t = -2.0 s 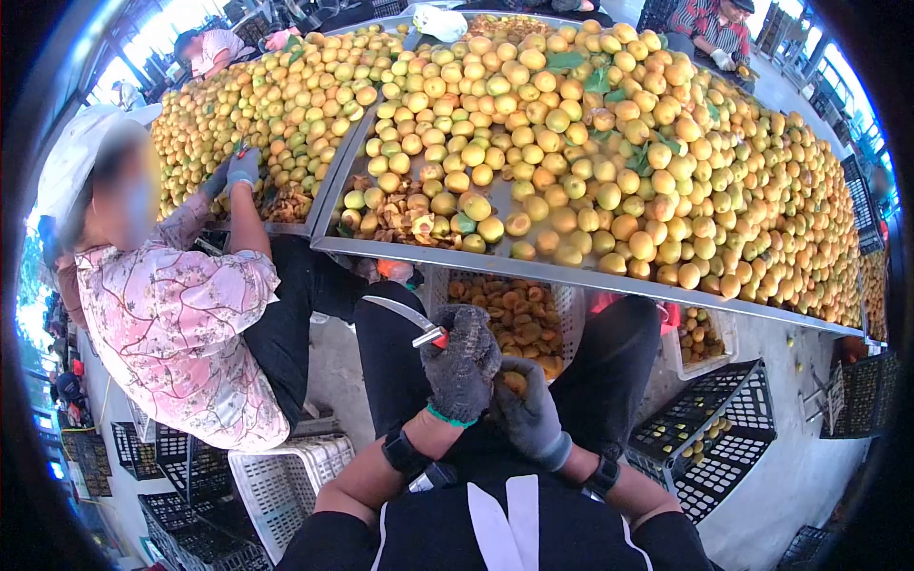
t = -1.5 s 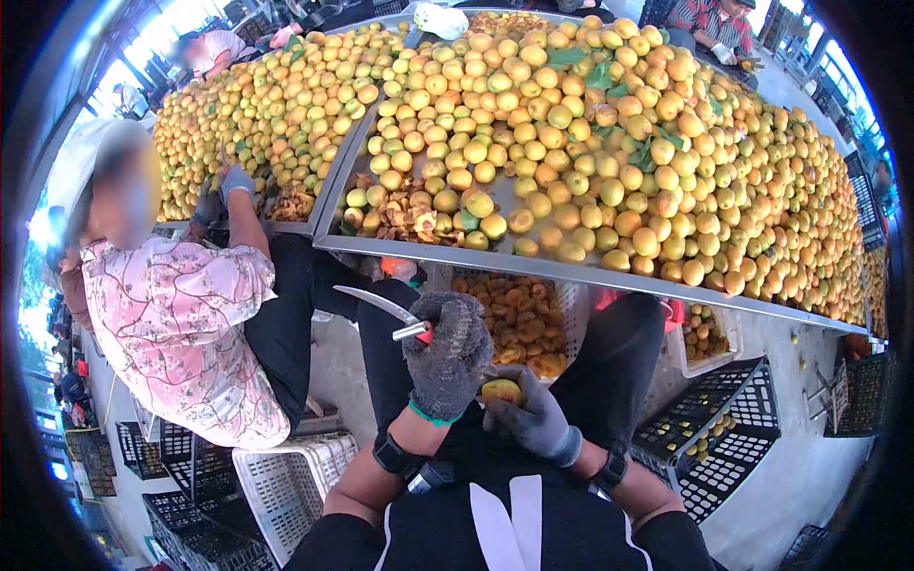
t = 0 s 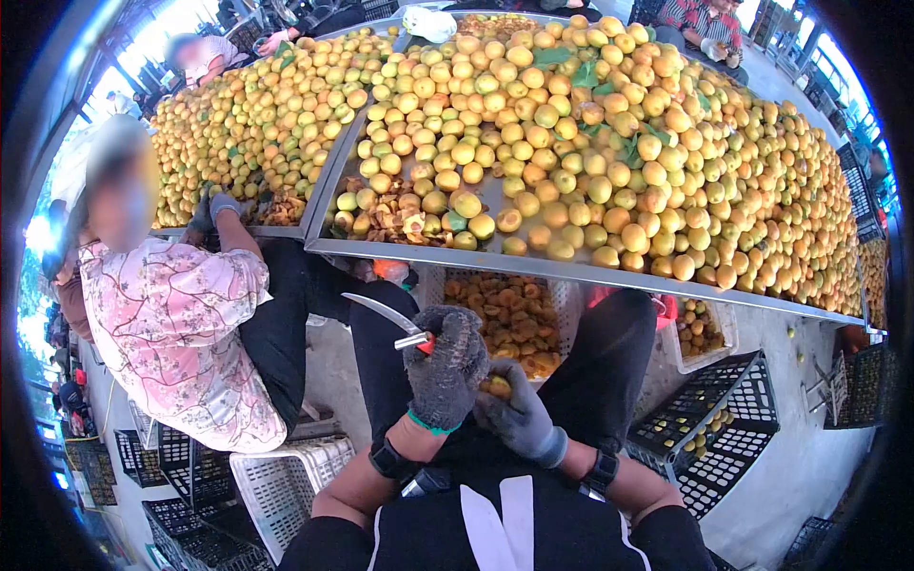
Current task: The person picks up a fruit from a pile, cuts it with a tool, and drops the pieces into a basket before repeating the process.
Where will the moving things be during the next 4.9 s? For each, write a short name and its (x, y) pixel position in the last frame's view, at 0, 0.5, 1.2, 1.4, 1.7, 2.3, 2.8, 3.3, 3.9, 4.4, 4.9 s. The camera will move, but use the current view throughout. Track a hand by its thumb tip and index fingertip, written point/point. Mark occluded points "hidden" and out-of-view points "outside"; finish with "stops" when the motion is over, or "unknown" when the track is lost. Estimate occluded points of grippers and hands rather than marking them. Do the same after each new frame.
curved knife with red handle: (411, 331) (431, 325) (342, 306) (341, 291) (381, 271) (420, 267) (439, 272) (462, 279) (524, 350) stops
cut orange-yellow apricot: (497, 387) (504, 413) (438, 253) (434, 274) hidden hidden hidden hidden hidden hidden hidden
greenish-yellow apricot: (514, 247) (514, 247) (514, 247) (514, 247) (514, 247) (514, 247) (514, 247) (533, 229) (543, 349) (552, 360) (544, 363)
left hand: (454, 322)/(453, 318) (470, 325)/(478, 333) (366, 289)/(381, 307) (367, 281)/(378, 286) (409, 265)/(407, 278) (444, 275)/(439, 274) (457, 284)/(454, 283) (483, 293)/(484, 297) (516, 391)/(520, 366) (506, 376)/(500, 342) (532, 387)/(515, 358)
right hand: (478, 399)/(481, 372) (482, 423)/(482, 386) (439, 211)/(420, 240) (433, 240)/(421, 257) (501, 326)/(497, 307) (515, 231)/(535, 215) (517, 209)/(517, 200) (546, 237)/(533, 210) (550, 344)/(535, 331) (526, 389)/(535, 338) (529, 377)/(536, 342)

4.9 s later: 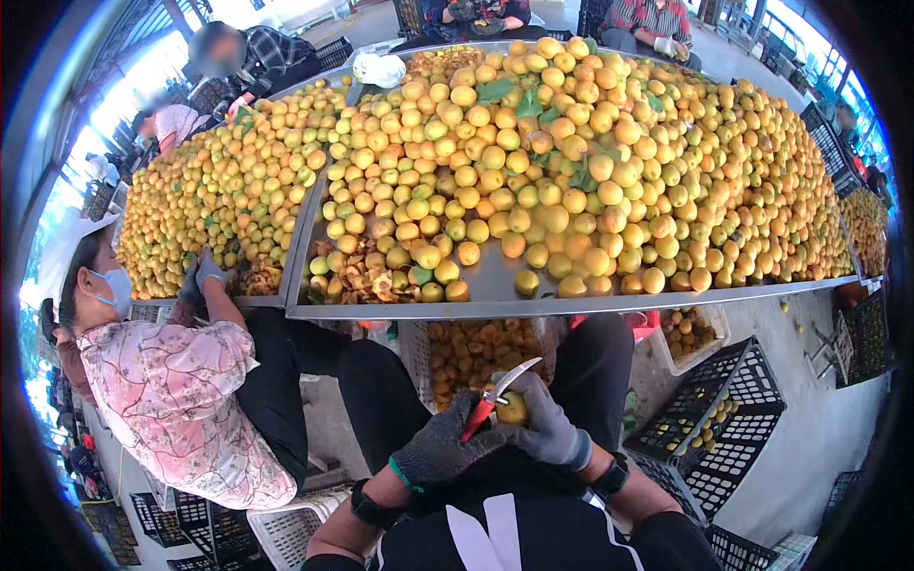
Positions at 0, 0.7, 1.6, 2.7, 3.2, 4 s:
curved knife with red handle: (494, 393) (503, 409) (490, 404) (485, 417) (485, 419) (483, 408)
left hand: (503, 431)/(486, 404) (493, 443)/(476, 408) (496, 440)/(490, 418) (483, 437)/(460, 424) (475, 439)/(464, 418) (468, 427)/(463, 402)
right hand: (498, 422)/(500, 390) (500, 436)/(507, 398) (503, 433)/(496, 399) (497, 431)/(510, 386) (486, 426)/(493, 382) (500, 399)/(487, 375)

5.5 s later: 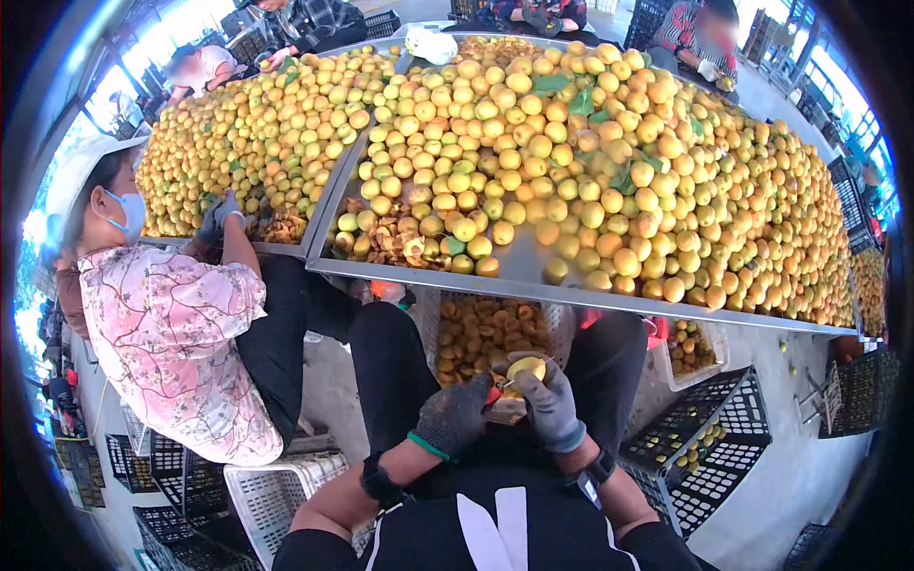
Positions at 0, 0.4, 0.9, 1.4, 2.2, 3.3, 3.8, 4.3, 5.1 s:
curved knife with red handle: (503, 388) (510, 368) (505, 373) (506, 379) (503, 388) (502, 379) (502, 380) (507, 386) (507, 394)
left hand: (492, 403)/(484, 378) (502, 392)/(490, 361) (500, 396)/(486, 374) (501, 408)/(486, 380) (505, 409)/(484, 391) (493, 396)/(491, 374) (494, 391)/(488, 372) (498, 408)/(491, 384) (509, 413)/(499, 388)
right hand: (519, 375)/(515, 359) (537, 356)/(518, 351) (530, 361)/(514, 353) (541, 371)/(518, 348) (557, 379)/(522, 354) (526, 373)/(517, 365) (516, 378)/(520, 358) (523, 386)/(521, 368) (512, 392)/(525, 368)

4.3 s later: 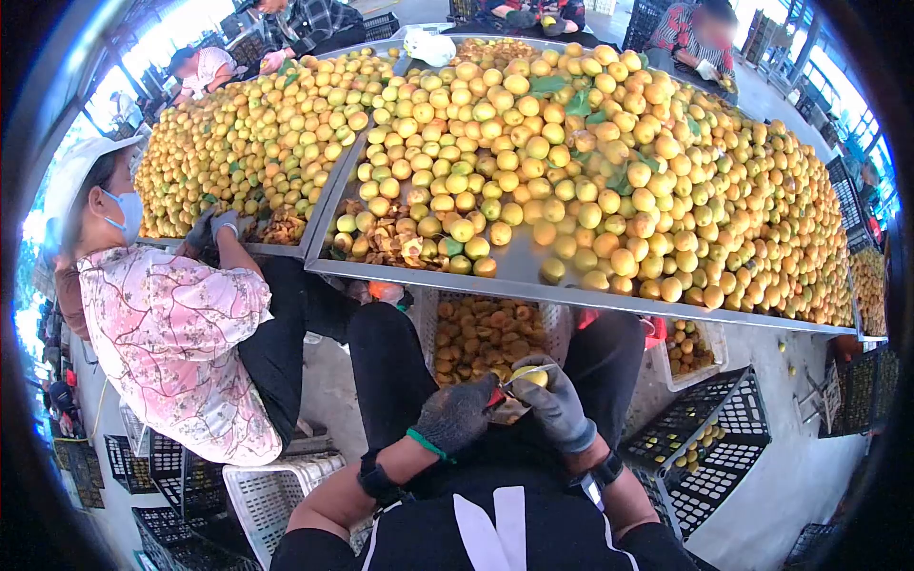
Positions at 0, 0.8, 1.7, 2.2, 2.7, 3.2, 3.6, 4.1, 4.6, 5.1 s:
curved knife with red handle: (504, 385) (504, 393) (479, 367) (508, 393) (509, 403) (506, 401) (502, 387) (506, 394) (501, 401) (500, 405)
greenish-yellow apricot: (530, 378) (528, 379) (553, 368) (559, 376) (550, 384) (540, 383) (528, 371) (530, 382) (525, 385) (519, 391)
left hand: (495, 407)/(488, 383) (507, 412)/(496, 387) (498, 395)/(485, 376) (514, 413)/(494, 391) (519, 419)/(507, 389) (503, 412)/(505, 377) (492, 400)/(494, 367) (500, 406)/(505, 358) (507, 407)/(519, 351) (506, 419)/(521, 369)
right hand: (520, 385)/(518, 368) (510, 391)/(522, 367) (583, 352)/(543, 349) (560, 384)/(556, 346) (532, 405)/(542, 363) (518, 401)/(534, 364) (510, 380)/(519, 360) (517, 385)/(522, 367) (511, 387)/(516, 370) (518, 393)/(511, 383)

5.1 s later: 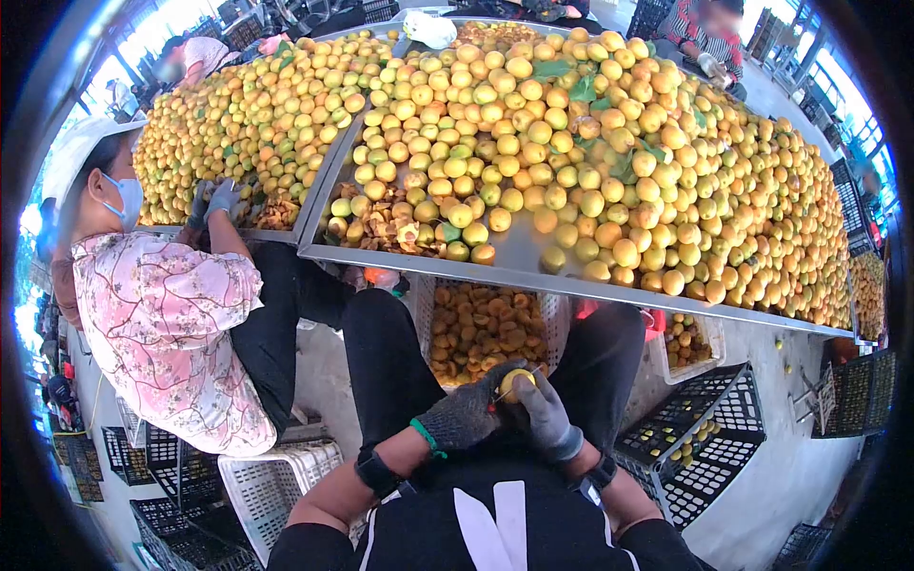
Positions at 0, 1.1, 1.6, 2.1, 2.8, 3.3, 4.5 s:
curved knife with red handle: (497, 398) (505, 379) (516, 379) (518, 407) (469, 378) (473, 378) (502, 383)
greenish-yellow apricot: (517, 384) (516, 372) (516, 375) (519, 398) (555, 355) (546, 371) (548, 365)
left hand: (502, 413)/(519, 361) (505, 393)/(509, 352) (502, 396)/(516, 341) (515, 425)/(531, 367) (488, 400)/(485, 363) (494, 388)/(498, 384) (523, 401)/(512, 378)
right hand: (515, 386)/(509, 375) (499, 388)/(519, 363) (495, 383)/(509, 360) (504, 413)/(511, 380) (579, 347)/(552, 339) (577, 363)/(544, 342) (569, 351)/(539, 339)

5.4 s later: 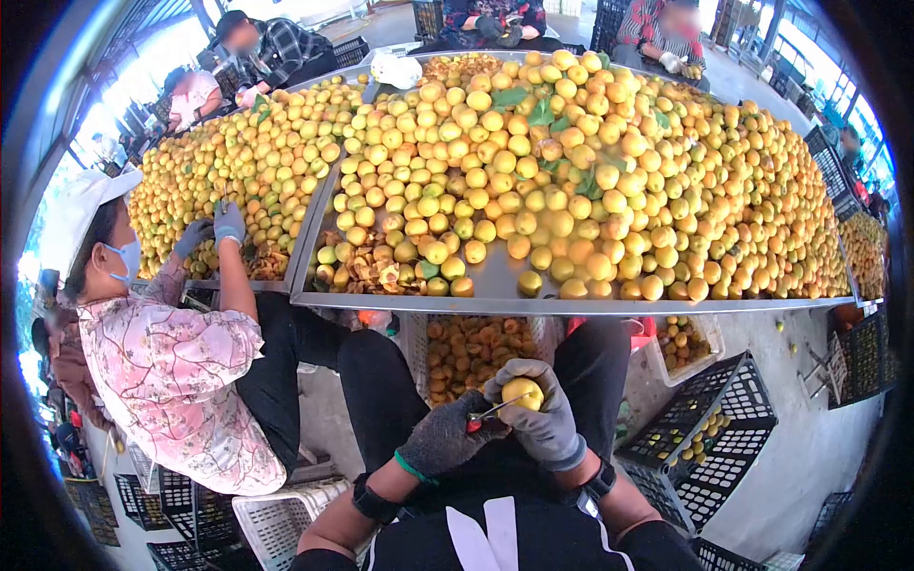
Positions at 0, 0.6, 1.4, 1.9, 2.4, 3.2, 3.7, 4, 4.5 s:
curved knife with red handle: (484, 415) (485, 412) (493, 407) (469, 372) (476, 394) (479, 417) (486, 407) (481, 386) (458, 376)
greenish-yellow apricot: (521, 395) (510, 400) (514, 400) (530, 380) (511, 381) (504, 393) (505, 389) (511, 369) (526, 339)
left hand: (506, 431)/(490, 404) (484, 418)/(485, 393) (493, 415)/(491, 394) (487, 389)/(475, 376) (482, 409)/(484, 378) (493, 423)/(492, 400) (504, 426)/(504, 409) (501, 405)/(493, 404) (481, 393)/(471, 382)
right hand: (505, 411)/(515, 375) (493, 412)/(503, 380) (496, 408)/(497, 380) (536, 379)/(524, 361) (494, 406)/(501, 361) (478, 408)/(496, 374) (494, 403)/(495, 369) (500, 380)/(500, 352) (522, 342)/(528, 318)

